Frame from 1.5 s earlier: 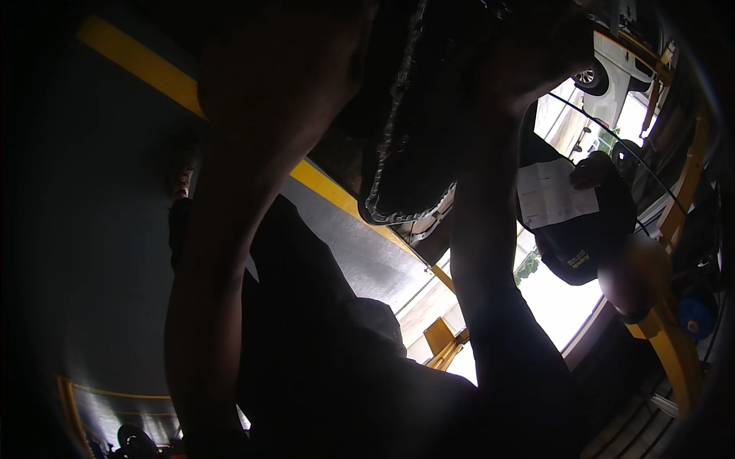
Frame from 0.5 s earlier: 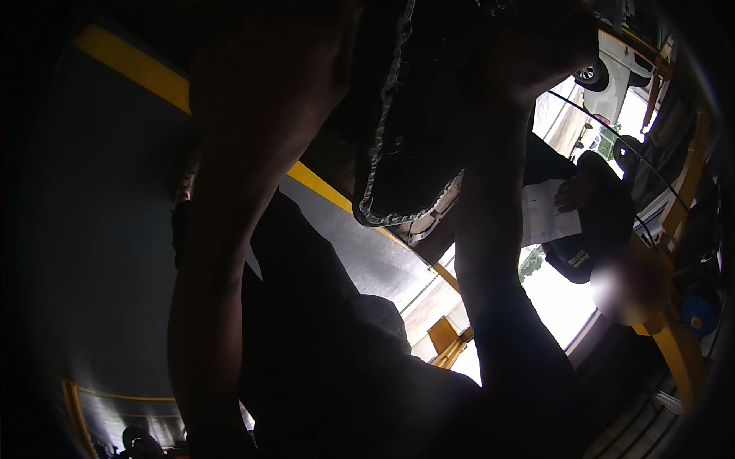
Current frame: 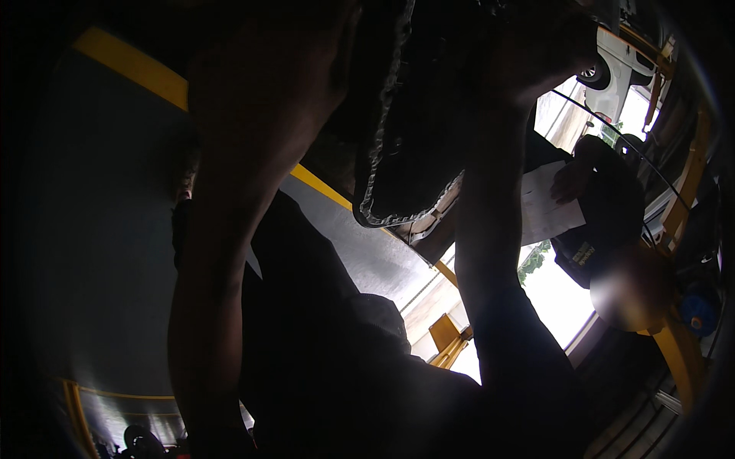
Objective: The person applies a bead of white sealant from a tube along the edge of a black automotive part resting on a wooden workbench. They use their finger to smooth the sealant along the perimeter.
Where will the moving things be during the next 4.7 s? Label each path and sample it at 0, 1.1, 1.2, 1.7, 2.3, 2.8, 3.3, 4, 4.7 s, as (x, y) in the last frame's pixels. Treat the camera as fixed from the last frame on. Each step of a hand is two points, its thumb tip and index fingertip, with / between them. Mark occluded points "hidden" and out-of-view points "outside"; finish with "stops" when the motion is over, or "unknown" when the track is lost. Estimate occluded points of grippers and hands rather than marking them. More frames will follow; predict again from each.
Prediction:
left hand: (346, 11)/(331, 18) (346, 13)/(337, 15) (342, 14)/(334, 13) (347, 10)/(340, 8) (348, 10)/(346, 4) (343, 17)/(338, 11) (337, 18)/(328, 5) (338, 21)/(334, 13) (325, 30)/(316, 15)
right hand: outside (587, 7)/outside (587, 4)/outside (593, 5)/outside (589, 3)/outside (588, 17)/outside (582, 10)/outside (581, 20)/(553, 1) (583, 27)/(558, 5)

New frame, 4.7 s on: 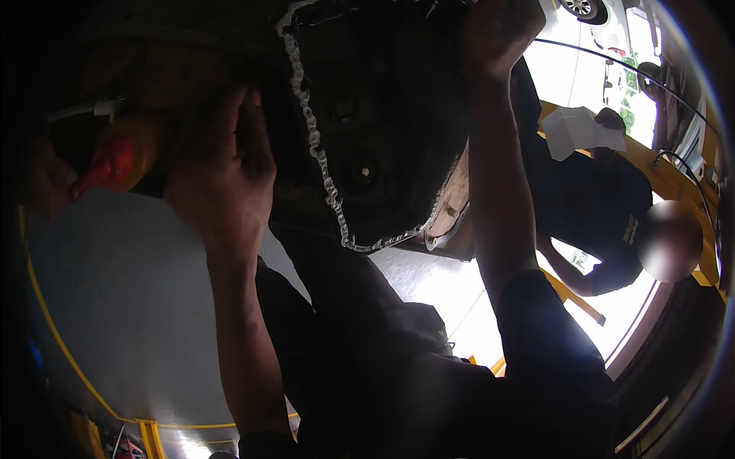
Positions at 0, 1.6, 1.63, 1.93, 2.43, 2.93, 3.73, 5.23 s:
left hand: (256, 101)/(243, 91) (245, 101)/(238, 95) (244, 101)/(238, 95) (244, 99)/(239, 92) (239, 102)/(231, 94) (238, 101)/(230, 95) (242, 102)/(234, 94) (250, 98)/(242, 94)
right hand: outside outside outside outside outside outside outside (554, 19)/outside

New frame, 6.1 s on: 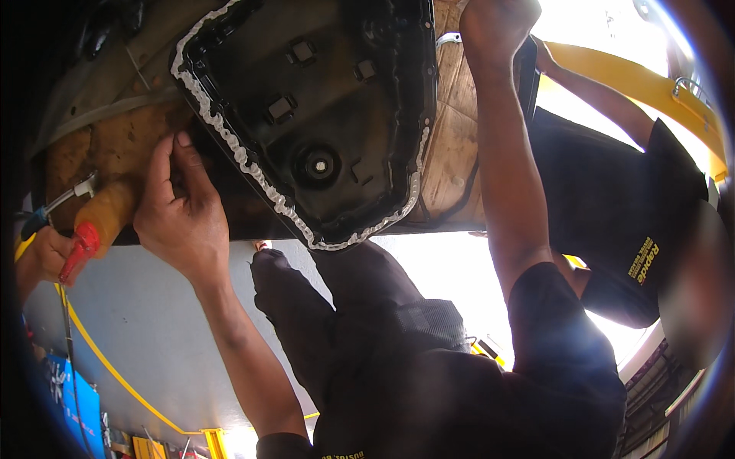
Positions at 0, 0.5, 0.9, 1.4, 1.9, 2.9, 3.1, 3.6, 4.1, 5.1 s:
left hand: (186, 135)/(181, 136) (188, 136)/(181, 137) (186, 135)/(179, 136) (185, 139)/(178, 137) (184, 136)/(178, 134) (185, 134)/(177, 132) (184, 134)/(176, 130) (188, 128)/(176, 125) (186, 131)/(174, 128) (188, 129)/(171, 122)
right hand: outside outside outside outside outside (530, 8)/outside (528, 10)/outside (541, 17)/outside (531, 34)/(504, 11) (548, 57)/(518, 26)

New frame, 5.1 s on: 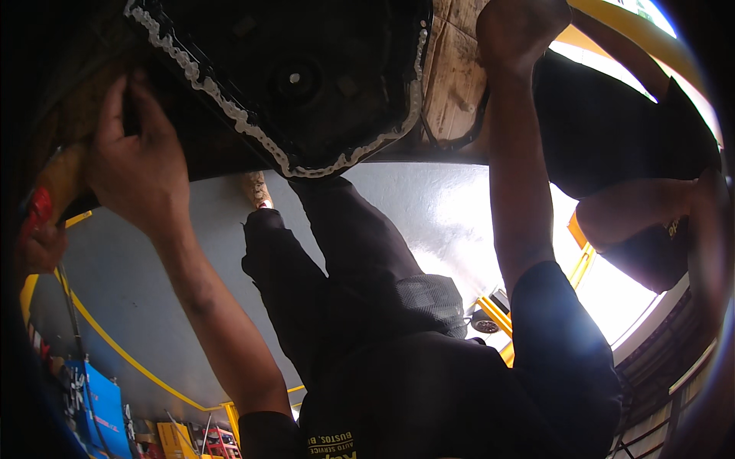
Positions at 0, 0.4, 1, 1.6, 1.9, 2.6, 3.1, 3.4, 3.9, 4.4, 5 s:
silver sealant tube: hidden hidden hidden hidden (599, 24) (608, 40) (601, 33) (498, 69) (436, 351) (170, 411) (196, 377)
left hand: (144, 74)/(131, 75) (146, 70)/(131, 74) (140, 69)/(123, 73) (132, 76)/(116, 79) (122, 81)/(109, 77) (111, 84)/(98, 79) (116, 75)/(103, 70) (133, 71)/(126, 68) (487, 381)/(527, 310) (203, 429)/(154, 363) (230, 383)/(180, 344)
right hand: outside outside outside outside outside (591, 18)/outside (580, 12)/outside (481, 81)/(493, 69) (484, 240)/(404, 280) (449, 34)/outside (430, 26)/outside

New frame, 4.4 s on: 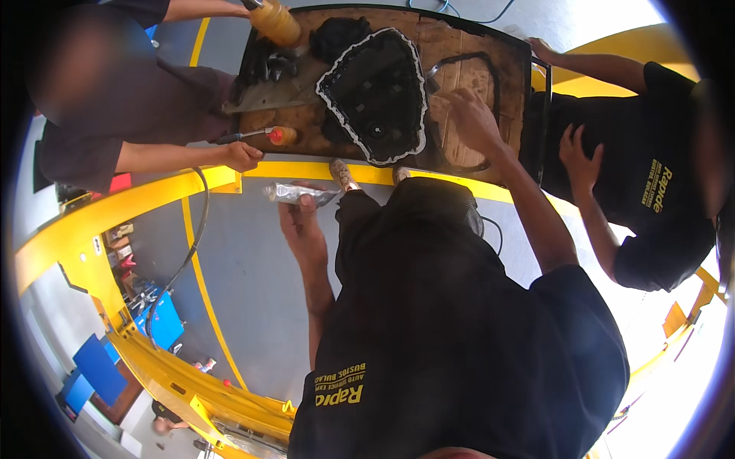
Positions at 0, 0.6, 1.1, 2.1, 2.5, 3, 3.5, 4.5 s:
silver sealant tube: (300, 194) (308, 211) (310, 231) (317, 261) (311, 250) stops
left hand: (308, 197)/(306, 184) (320, 214)/(310, 201) (319, 229)/(309, 220) (323, 255)/(320, 258) (316, 245)/(314, 248) stops
right hand: (452, 111)/(437, 95) (454, 108)/(423, 91) (459, 109)/(426, 97) (455, 101)/(426, 84) (452, 102)/(426, 86) (454, 100)/(426, 85) (455, 99)/(425, 84) (458, 108)/(425, 97)

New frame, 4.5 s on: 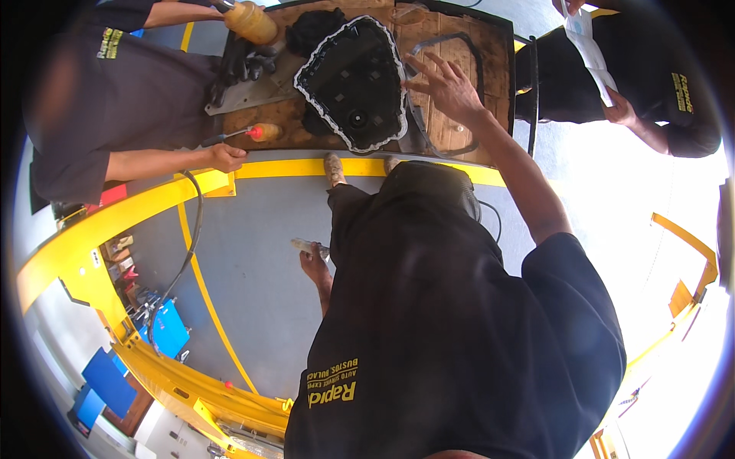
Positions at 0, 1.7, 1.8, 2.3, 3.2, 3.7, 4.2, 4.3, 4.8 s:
right hand: (439, 89)/(404, 82) (440, 96)/(406, 88) (440, 92)/(406, 83) (432, 98)/(405, 86) (430, 109)/(402, 96) (429, 112)/(406, 100) (429, 113)/(402, 101) (428, 115)/(402, 104) (434, 112)/(404, 106)

